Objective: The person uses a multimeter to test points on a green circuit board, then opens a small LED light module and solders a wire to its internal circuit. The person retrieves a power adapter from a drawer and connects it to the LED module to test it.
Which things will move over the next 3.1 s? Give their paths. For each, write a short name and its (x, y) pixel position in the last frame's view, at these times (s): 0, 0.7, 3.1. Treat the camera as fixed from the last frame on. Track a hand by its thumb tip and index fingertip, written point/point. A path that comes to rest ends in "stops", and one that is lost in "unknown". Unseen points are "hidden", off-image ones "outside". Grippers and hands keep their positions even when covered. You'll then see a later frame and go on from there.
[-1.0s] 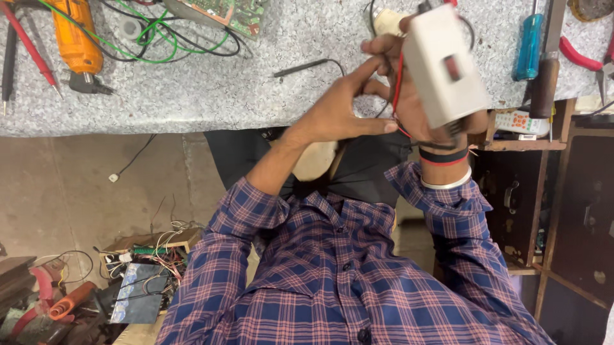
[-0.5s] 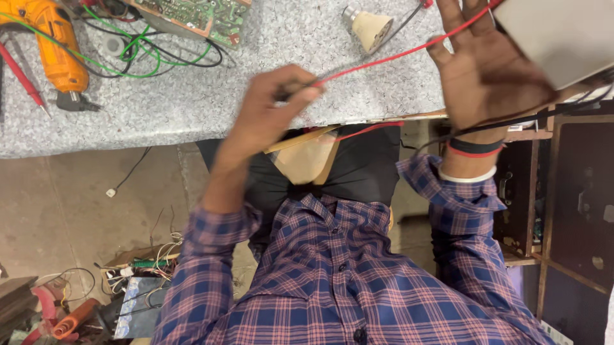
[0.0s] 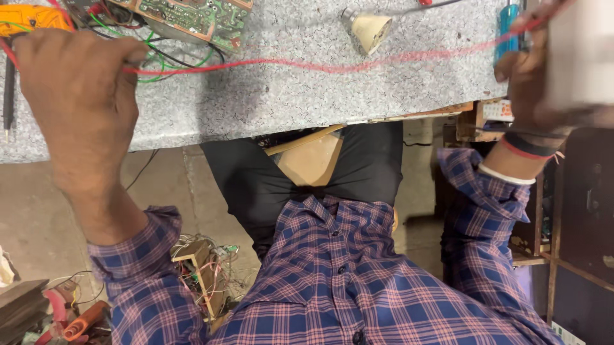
white LED tester box: (583, 58) (452, 44) (452, 44)
red and black test leads: (153, 72) (361, 39) (277, 64)
black power cord: (528, 132) (439, 97) (449, 185)
left hand: (138, 67)/(140, 58) (390, 92)/(397, 83) (335, 123)/(319, 132)
right hand: (567, 109)/(564, 4) (436, 74)/(471, 32) unknown

